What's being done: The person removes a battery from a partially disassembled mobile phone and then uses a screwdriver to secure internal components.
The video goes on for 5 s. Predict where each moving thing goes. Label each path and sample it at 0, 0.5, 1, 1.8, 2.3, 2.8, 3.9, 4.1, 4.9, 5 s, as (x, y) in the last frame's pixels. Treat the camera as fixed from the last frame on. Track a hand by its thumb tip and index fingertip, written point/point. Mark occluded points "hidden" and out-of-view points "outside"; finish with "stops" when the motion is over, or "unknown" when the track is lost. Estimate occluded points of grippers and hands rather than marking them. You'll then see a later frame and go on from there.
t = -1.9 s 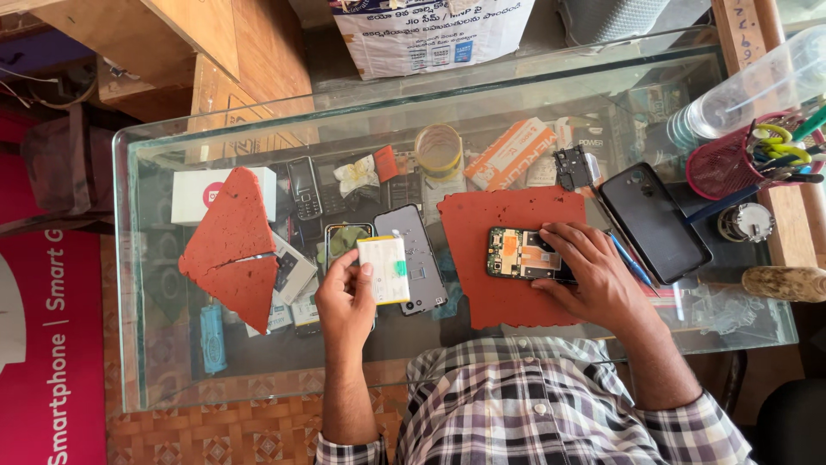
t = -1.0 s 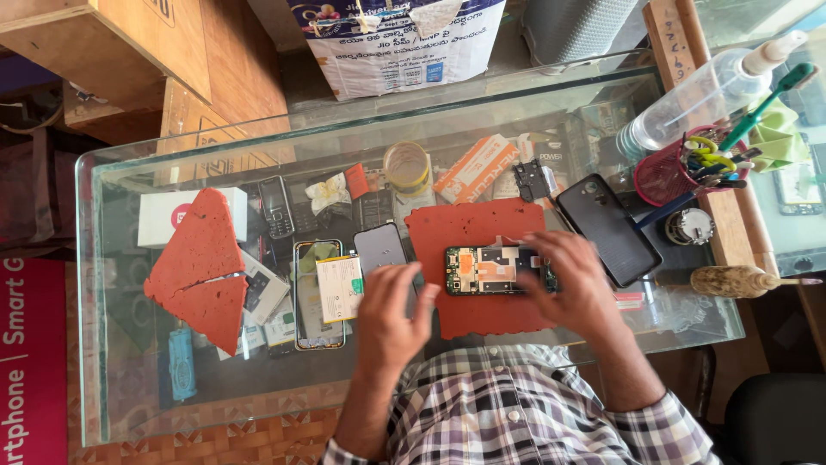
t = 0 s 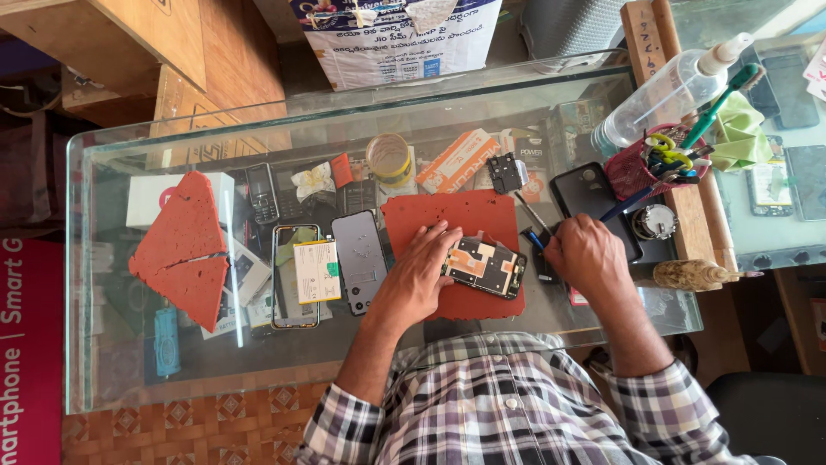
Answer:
thin metal pry tool: (539, 221) (564, 210) (532, 289) (519, 286) (511, 289) (515, 296) (539, 308) (539, 307) (544, 307) (548, 306)
left hand: (451, 278)/(456, 229) (467, 265)/(447, 228) (466, 262)/(466, 240) (466, 264)/(469, 240) (461, 262)/(466, 237) (460, 261)/(464, 234) (472, 263)/(464, 236) stops
right hand: (555, 239)/(566, 239) (569, 230)/(575, 238) (514, 272)/(504, 260) (500, 271)/(493, 257) (498, 275)/(490, 260) (502, 285)/(494, 266) (520, 292)/(514, 277) (517, 292)/(509, 278) (518, 286)/(509, 277) (518, 284)/(511, 277)

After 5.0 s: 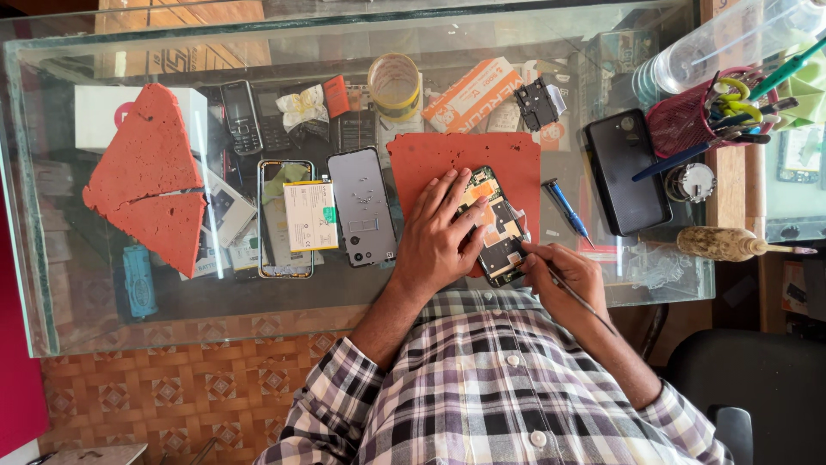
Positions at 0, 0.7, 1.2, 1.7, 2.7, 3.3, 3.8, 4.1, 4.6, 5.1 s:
thin metal pry tool: (573, 293) (564, 298) (568, 297) (570, 298) (573, 305) (582, 296) (530, 269) (520, 268) (527, 283) (528, 294)
left hand: (483, 227)/(482, 197) (482, 226)/(482, 198) (483, 225)/(482, 197) (470, 222)/(483, 197) (466, 220)/(479, 196) (463, 216)/(471, 181) (449, 220)/(464, 186) stops
right hand: (530, 257)/(523, 247) (527, 260)/(526, 251) (527, 259)/(530, 258) (527, 260)/(529, 257) (529, 267)/(537, 273) (524, 258)/(523, 255) (483, 232)/(484, 227) (478, 232)/(483, 229) (485, 249)/(491, 248) (492, 263)/(497, 264)

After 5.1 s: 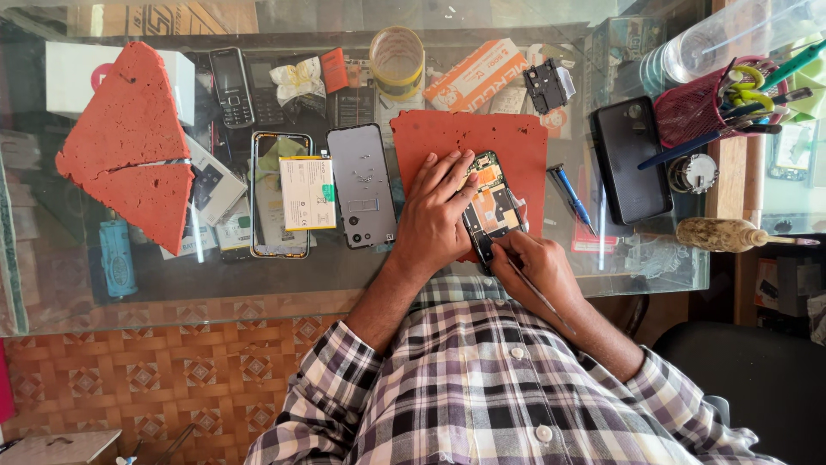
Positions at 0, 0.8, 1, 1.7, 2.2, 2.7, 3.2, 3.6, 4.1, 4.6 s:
thin metal pry tool: (529, 284) (533, 297) (540, 300) (562, 295) (573, 191) (592, 178) stops
left hand: (455, 201)/(474, 174) (455, 205)/(475, 175) (455, 204)/(475, 175) (454, 203)/(475, 174) (463, 206)/(473, 186) (463, 210)/(470, 178) (463, 211)/(470, 179) (472, 207)/(472, 179) (474, 201)/(470, 178) (476, 213)/(481, 191)
right hand: (494, 251)/(499, 252) (499, 266)/(502, 258) (507, 271)/(507, 259) (517, 272)/(526, 273) (584, 194)/(568, 175) (497, 220)/(490, 203) (496, 222)/(493, 201) (498, 228)/(491, 218) (506, 243)/(494, 227) (512, 226)/(508, 205)

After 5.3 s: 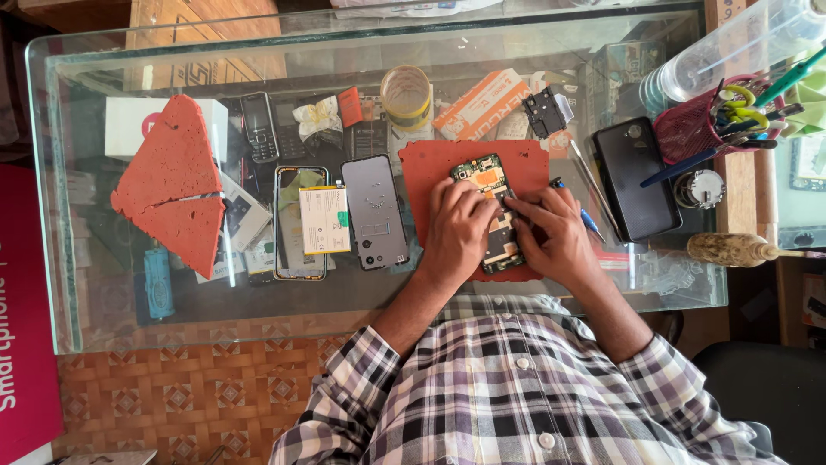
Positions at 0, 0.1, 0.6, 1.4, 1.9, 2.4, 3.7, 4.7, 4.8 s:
left hand: (496, 213)/(494, 206) (496, 213)/(491, 204) (494, 212)/(493, 212) (510, 214)/(500, 217) (507, 214)/(495, 203) (469, 221)/(470, 180) (472, 207)/(480, 183) (468, 197)/(465, 164) (470, 198)/(467, 166)
right hand: (520, 222)/(509, 201) (519, 222)/(508, 200) (518, 222)/(507, 198) (519, 220)/(507, 199) (503, 245)/(505, 209) (489, 247)/(481, 209) (519, 261)/(517, 253) (592, 200)/(603, 180) (587, 201)/(594, 185)

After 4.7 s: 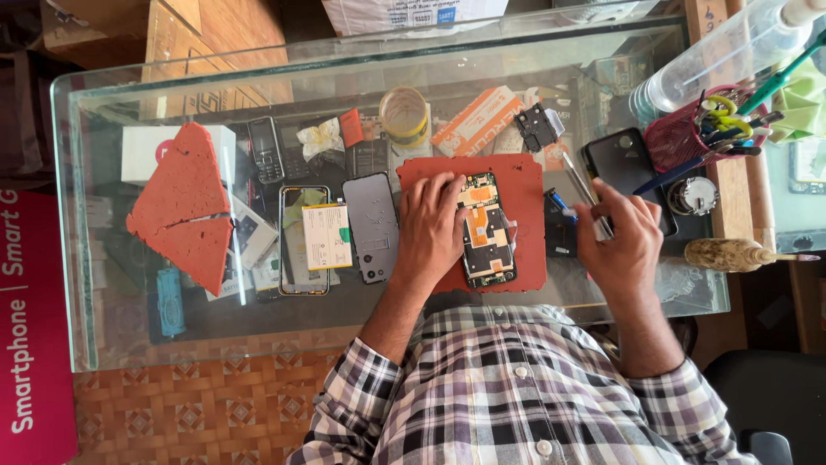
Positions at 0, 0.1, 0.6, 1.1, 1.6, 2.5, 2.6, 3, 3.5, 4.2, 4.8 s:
left hand: (463, 210)/(458, 178) (465, 210)/(461, 179) (474, 225)/(466, 219) (465, 224)/(465, 218) (459, 227)/(463, 199) (465, 240)/(468, 224) (466, 239)/(469, 219) (471, 244)/(473, 235) (467, 239)/(477, 214) (464, 238)/(477, 211) (483, 239)/(483, 236)
right hand: (584, 207)/(593, 188) (579, 208)/(584, 192) (499, 233)/(501, 220) (488, 223)/(488, 213) (490, 225)/(495, 217) (498, 239)/(487, 229) (497, 239)/(486, 229) (490, 241)/(485, 228) (495, 250)/(482, 236) (536, 252)/(533, 247) (514, 289)/(507, 273)

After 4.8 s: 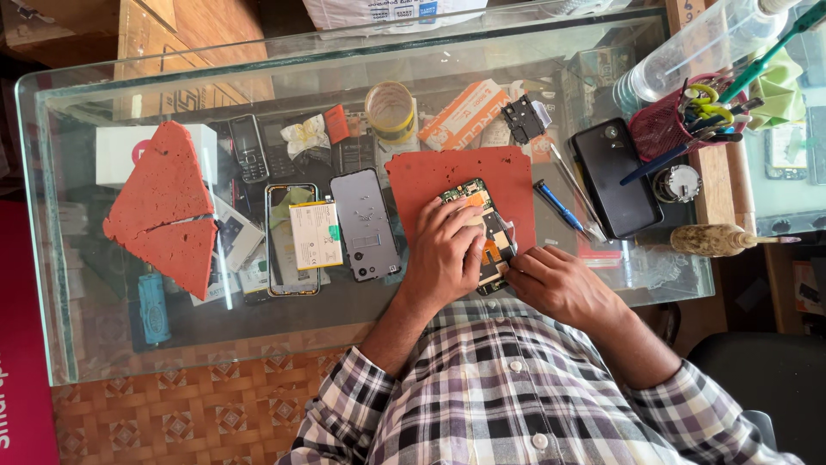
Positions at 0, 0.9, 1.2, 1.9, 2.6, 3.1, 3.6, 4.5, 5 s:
opened smartphone with exposed circuitry: (483, 236) (486, 230) (472, 237) (490, 232) (466, 232) (463, 229) (467, 232) (469, 216) (408, 271)
left hand: (480, 237)/(479, 233) (513, 254)/(504, 229) (501, 273)/(493, 258) (518, 263)/(511, 253) (485, 268)/(479, 270) (478, 256)/(477, 255) (490, 267)/(481, 263) (493, 262)/(479, 241) (419, 301)/(420, 292)
right hand: (512, 286)/(504, 270) (516, 285)/(518, 276) (537, 266)/(531, 261) (538, 264)/(533, 261) (518, 252)/(512, 252) (517, 249)/(513, 249) (520, 253)/(515, 251) (511, 269)/(507, 258) (448, 313)/(451, 301)

